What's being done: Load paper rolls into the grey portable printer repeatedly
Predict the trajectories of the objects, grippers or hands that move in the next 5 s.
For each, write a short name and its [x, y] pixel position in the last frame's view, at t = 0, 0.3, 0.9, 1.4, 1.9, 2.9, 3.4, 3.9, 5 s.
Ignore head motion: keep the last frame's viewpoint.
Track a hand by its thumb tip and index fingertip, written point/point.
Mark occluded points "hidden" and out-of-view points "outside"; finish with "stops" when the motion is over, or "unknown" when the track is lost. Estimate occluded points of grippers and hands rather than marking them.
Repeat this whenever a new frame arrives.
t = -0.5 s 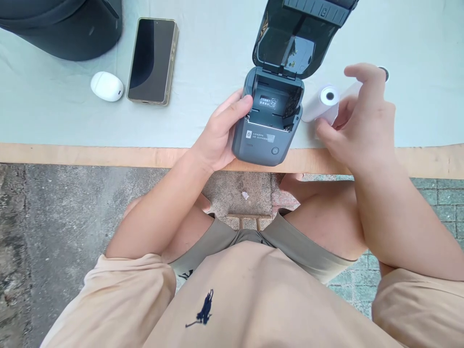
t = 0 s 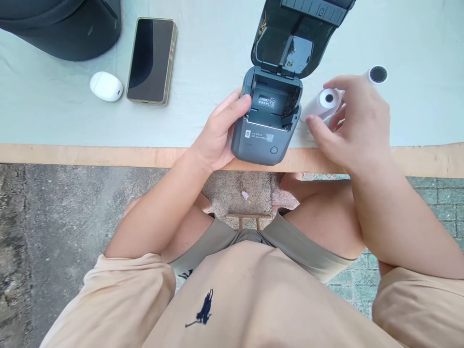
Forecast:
thick white paper roll: [321, 106] [322, 108] [319, 113] [311, 78] [276, 102] [263, 108] [263, 111] [264, 112] [266, 147]
left hand: [248, 93]/[266, 97] [250, 91]/[265, 97] [252, 93]/[270, 94] [258, 92]/[268, 90] [258, 100]/[264, 97] [266, 114]/[256, 92] [263, 122]/[245, 72] [264, 126]/[246, 69] [264, 150]/[249, 65]
right hand: [308, 121]/[319, 93] [309, 119]/[322, 92] [325, 105]/[316, 95] [302, 103]/[312, 82] [281, 112]/[280, 112] [280, 112]/[276, 96] [270, 128]/[277, 81] [276, 124]/[301, 40] [276, 127]/[270, 130]

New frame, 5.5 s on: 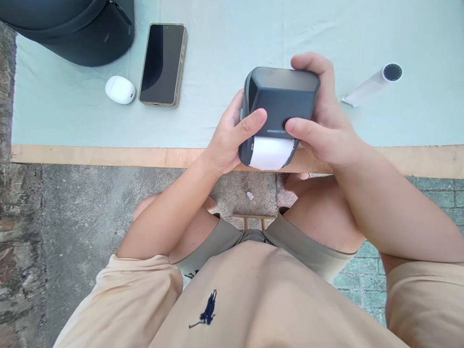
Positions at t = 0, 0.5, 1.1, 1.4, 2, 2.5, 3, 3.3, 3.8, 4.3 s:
grey portable printer: [278, 114] [277, 116] [278, 104] [271, 104] [279, 99] [273, 104] [271, 103] stops
thick white paper roll: [271, 153] [272, 153] [275, 140] [266, 141] [274, 112] [276, 111] [351, 59] [352, 83] [342, 101] [335, 106]
left hand: [267, 103]/[273, 93] [265, 101]/[278, 91] [251, 70]/[290, 92] [238, 69]/[284, 92] [245, 67]/[288, 90] [243, 91]/[275, 99] [249, 78]/[276, 86] [248, 77]/[283, 85] [245, 70]/[285, 81] [249, 69]/[284, 84]
right hand: [283, 133]/[287, 65] [281, 137]/[285, 73] [294, 103]/[288, 56] [287, 112]/[284, 45] [313, 85]/[327, 51] [282, 112]/[275, 95] [351, 86]/[356, 60] [320, 91]/[336, 78] [328, 122]/[353, 77] [317, 116]/[327, 80]

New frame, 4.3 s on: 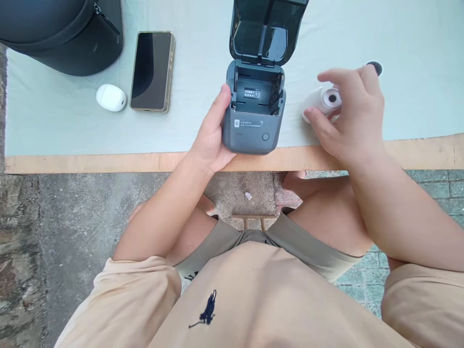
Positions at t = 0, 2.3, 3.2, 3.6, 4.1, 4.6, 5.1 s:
thick white paper roll: [322, 104] [305, 117] stops
thin paper roll with wide black core: [373, 70] [372, 46] [271, 95] [254, 99] [256, 108] [257, 132] [254, 141]
left hand: [233, 73]/[267, 86] [248, 91]/[256, 88] [255, 96]/[254, 89] [248, 91]/[247, 89] [256, 110]/[246, 89] [265, 124]/[247, 87] [249, 101]/[252, 88]
right hand: [306, 114]/[312, 79] [334, 83]/outside [283, 105]/[264, 98] [251, 121]/[255, 126] [269, 90]/[270, 50] [269, 107]/[266, 116] [269, 119]/[258, 88]

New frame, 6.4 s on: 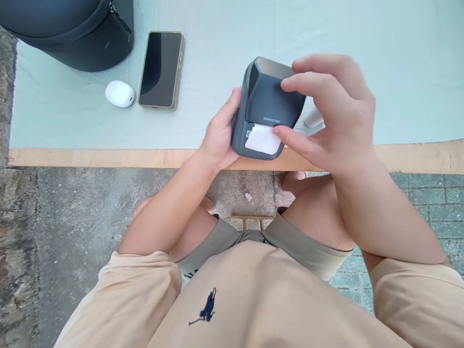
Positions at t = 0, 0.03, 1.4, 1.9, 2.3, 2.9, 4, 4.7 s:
thick white paper roll: [313, 118] [313, 118] [313, 118] [313, 118] [313, 118] [313, 118] [313, 118] [329, 108]
thin paper roll with wide black core: [263, 139] [264, 138] [416, 33] [377, 69] [370, 76] stops
left hand: [235, 85]/[273, 90] [233, 83]/[275, 89] [243, 90]/[271, 94] [242, 88]/[261, 91] [241, 89]/[262, 94] [235, 83]/[268, 88] [234, 83]/[268, 86] [230, 79]/[269, 86]
right hand: [274, 127]/[277, 89] [273, 125]/[280, 89] [434, 30]/[385, 12] [340, 93]/[368, 65] [353, 90]/[390, 39] [312, 94]/[306, 47] [327, 133]/[343, 88] [314, 126]/[322, 112]

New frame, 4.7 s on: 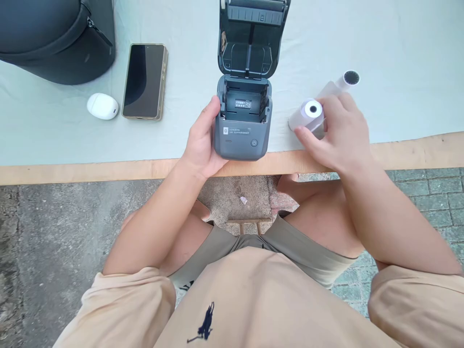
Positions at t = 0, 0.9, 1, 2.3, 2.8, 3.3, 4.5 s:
thick white paper roll: [306, 116] [302, 113] [307, 106] [323, 73] hidden hidden [249, 97]
left hand: [213, 89]/[250, 95] [219, 92]/[252, 95] [220, 92]/[253, 95] [231, 98]/[251, 103] [231, 100]/[252, 103] [231, 97]/[251, 105] [236, 99]/[242, 108]
right hand: [299, 130]/[306, 116] [296, 121]/[299, 105] [298, 119]/[307, 90] [314, 83]/[317, 52] [282, 105]/[319, 25] unknown

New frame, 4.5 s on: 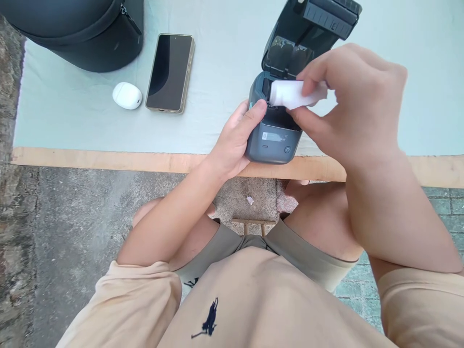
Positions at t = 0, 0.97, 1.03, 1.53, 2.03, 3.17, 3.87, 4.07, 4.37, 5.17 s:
thick white paper roll: [297, 94] [281, 102] [278, 106] [274, 115] [275, 118] [276, 152] [276, 153] [276, 153] [275, 151] [267, 151]
left hand: [267, 96]/[272, 106] [265, 88]/[274, 103] [265, 88]/[276, 105] [278, 112]/[265, 99] [281, 121]/[267, 99] [272, 112]/[266, 91] [276, 113]/[271, 97] [270, 102]/[276, 98] [247, 84]/[280, 105] [250, 89]/[275, 101]
right hand: [302, 105]/[304, 99] [293, 115]/[290, 112] [286, 117]/[284, 119] [277, 134]/[297, 80] [300, 117]/[338, 31] [287, 122]/[290, 63] [288, 125]/[293, 71] [288, 124]/[293, 72] [288, 119]/[290, 73] [278, 147]/[292, 66]

